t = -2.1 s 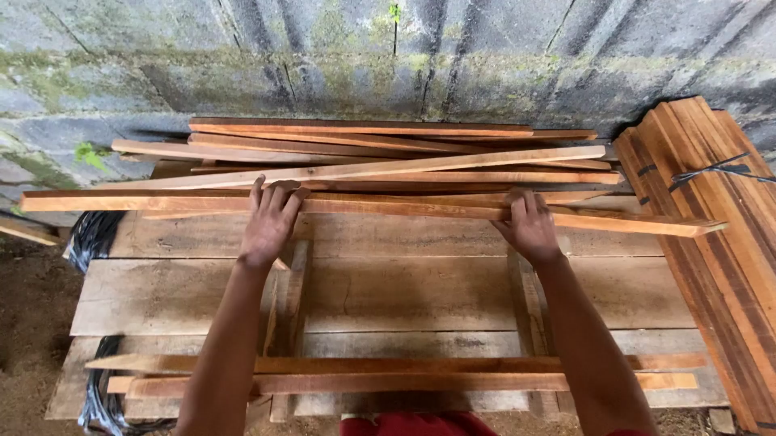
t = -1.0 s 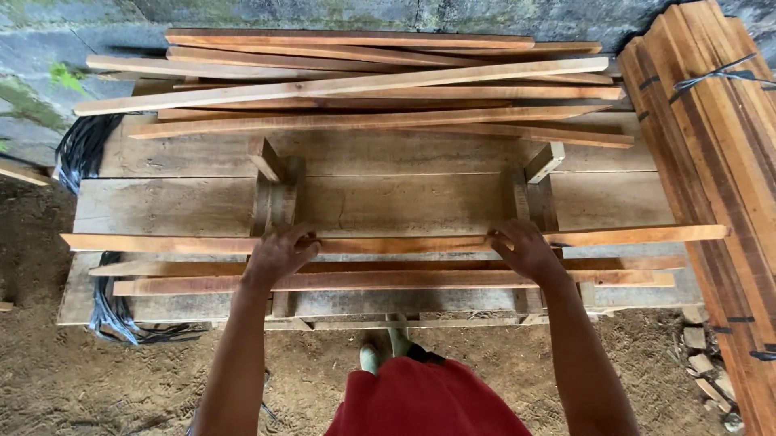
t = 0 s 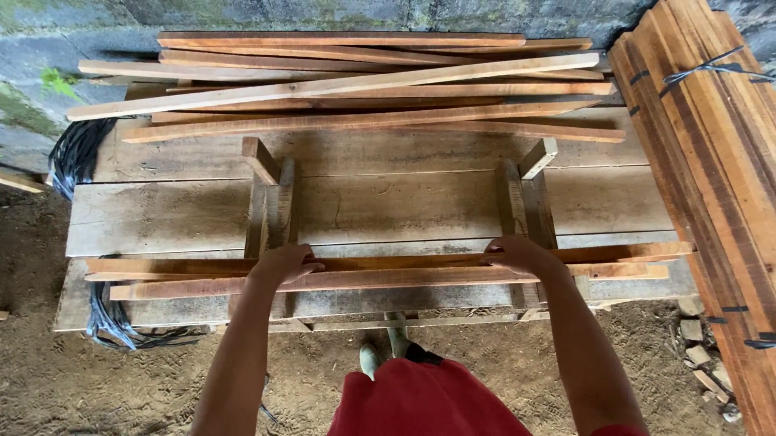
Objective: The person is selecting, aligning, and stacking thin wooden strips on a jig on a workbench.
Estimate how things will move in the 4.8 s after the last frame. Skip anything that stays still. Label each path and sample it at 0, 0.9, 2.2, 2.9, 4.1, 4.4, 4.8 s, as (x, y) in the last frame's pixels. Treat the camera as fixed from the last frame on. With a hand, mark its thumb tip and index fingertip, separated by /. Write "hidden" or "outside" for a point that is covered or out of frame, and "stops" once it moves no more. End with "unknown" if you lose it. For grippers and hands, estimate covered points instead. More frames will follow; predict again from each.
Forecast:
orange-brown wooden strip with tapered end: (394, 262) (393, 258) (390, 233) (391, 221) (393, 226) (392, 227) (384, 223)
left hand: (316, 268)/(309, 262) (310, 262)/(309, 255) (311, 239)/(311, 233) (306, 232)/(305, 218) (309, 233)/(306, 221) (310, 230)/(307, 220) (323, 200)/(312, 196)
right hand: (488, 266)/(487, 258) (486, 258)/(482, 250) (483, 233)/(482, 223) (481, 226)/(487, 216) (478, 230)/(480, 216) (477, 230)/(481, 215) (465, 196)/(475, 190)

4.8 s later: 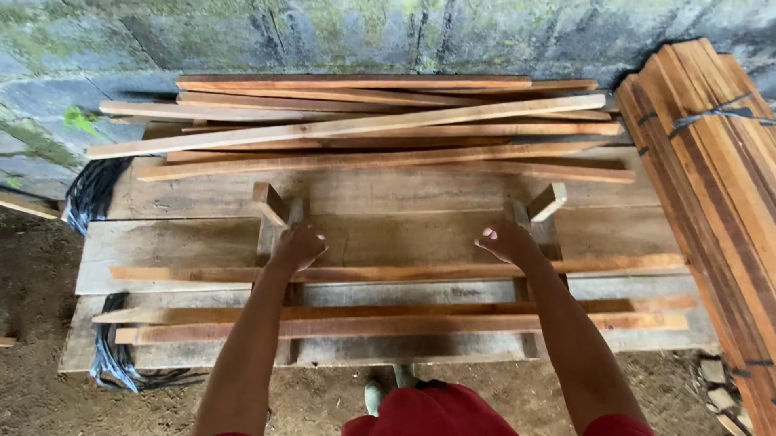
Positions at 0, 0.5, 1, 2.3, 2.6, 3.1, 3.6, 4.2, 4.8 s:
pointed wooden strip: (373, 159) (373, 159) (368, 157) (372, 182) (379, 222) (390, 278) (398, 300) (401, 311) (405, 301)
left hand: (333, 246)/(322, 240) (320, 196)/(316, 175) (310, 179)/(305, 156) (289, 191)/(284, 179) (317, 247)/(297, 214) (334, 290)/(321, 258) (337, 305)/(331, 298) (324, 317)/(326, 308) (329, 307)/(326, 295)
right hand: (476, 244)/(485, 237) (464, 191)/(468, 173) (438, 162)/(438, 137) (501, 184)/(496, 157) (498, 232)/(497, 201) (501, 286)/(504, 262) (489, 310)/(486, 294) (499, 318)/(494, 306) (488, 308)/(489, 288)

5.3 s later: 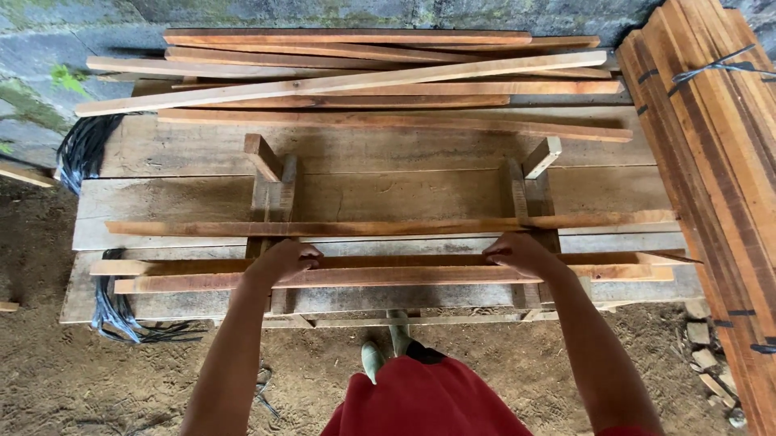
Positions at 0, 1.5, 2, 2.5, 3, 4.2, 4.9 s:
long pale wooden strip: (346, 81) (346, 81) (346, 81) (346, 81) (346, 81) (344, 49) (339, 50)
long light-orange wooden strip: (407, 90) (407, 90) (407, 90) (407, 90) (407, 90) (407, 90) (383, 115)
left hand: (312, 264)/(317, 259) (320, 251)/(314, 258) (321, 250)/(313, 256) (329, 229)/(325, 231) (324, 177)/(322, 177) (299, 68)/(277, 34) (315, 130)/(314, 111)
right hand: (491, 263)/(485, 255) (484, 253)/(484, 252) (473, 250)/(479, 253) (464, 214)/(471, 216) (460, 157)/(462, 158) (442, 73)/(454, 37) (440, 130)/(441, 113)

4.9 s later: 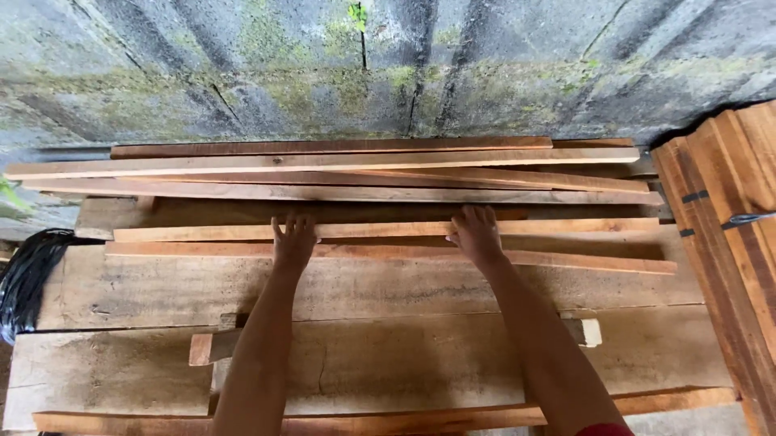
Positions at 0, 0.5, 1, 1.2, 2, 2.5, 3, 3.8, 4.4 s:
long light-orange wooden strip: (388, 229) (384, 229) (396, 276) (398, 308) (416, 435) outside outside outside (402, 434)
left hand: (311, 235)/(309, 217) (300, 233)/(295, 203) (313, 287)/(302, 271) (319, 328)/(296, 301) (326, 430)/(308, 410) outside/(327, 434) outside/(321, 435) outside outside/(306, 418)
right hand: (453, 237)/(454, 221) (467, 240)/(471, 217) (500, 264)/(498, 248) (498, 302)/(511, 278) outside/(517, 414) outside/(497, 428) outside outside outside/(506, 418)

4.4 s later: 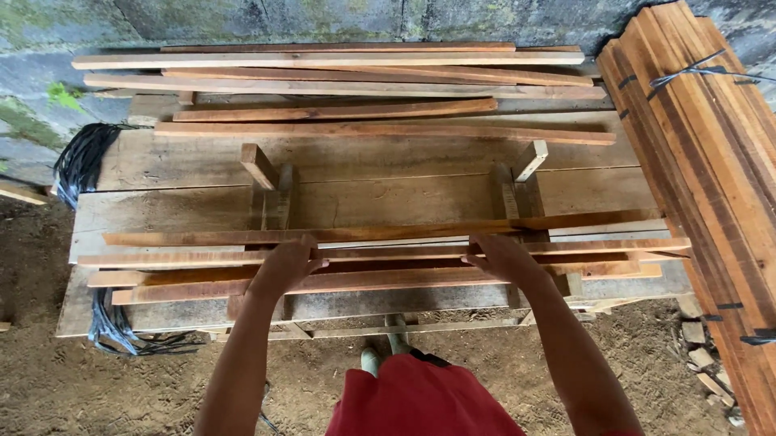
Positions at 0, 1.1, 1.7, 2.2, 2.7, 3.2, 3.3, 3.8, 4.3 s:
orange-brown wooden strip with tapered end: (386, 231) (386, 231) (386, 231) (386, 231) (385, 231) (381, 248) (381, 248) (375, 250) (373, 250)
left hand: (319, 263)/(310, 250) (376, 293)/(367, 259) (318, 291)/(315, 262) (323, 292)/(321, 262) (310, 226)/(310, 222) (297, 254)/(307, 251) (302, 257)/(305, 253) (326, 255)/(314, 258) (347, 258)/(333, 261)
right hand: (468, 263)/(471, 245) (426, 294)/(423, 258) (482, 285)/(482, 251) (481, 287)/(484, 253) (477, 222)/(481, 221) (477, 245)/(474, 243) (476, 247)/(475, 243) (456, 249)/(469, 255) (424, 251)/(432, 258)

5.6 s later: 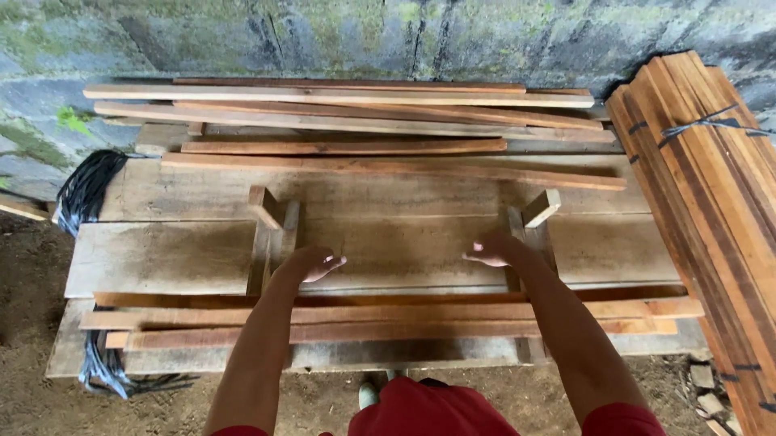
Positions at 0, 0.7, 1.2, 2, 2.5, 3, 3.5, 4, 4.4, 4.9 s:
slightly bowed reddish wooden strip: (395, 166) (395, 166) (384, 167) (380, 157) (397, 196) (387, 243) (397, 282) (392, 297) stops
left hand: (341, 260)/(329, 265) (327, 198)/(325, 173) (327, 179)/(324, 161) (305, 150)/(302, 149) (310, 206)/(305, 181) (332, 260)/(314, 232) (333, 294)/(322, 281) (331, 293)/(327, 301) (333, 303)/(326, 301) (328, 296)/(326, 291)
right hand: (460, 256)/(479, 256) (454, 190)/(454, 158) (447, 175)/(450, 151) (466, 167)/(469, 142) (495, 200)/(500, 192) (476, 248)/(486, 226) (475, 290)/(483, 272) (483, 289)/(484, 300) (485, 304)/(479, 294) (478, 286)/(481, 275)

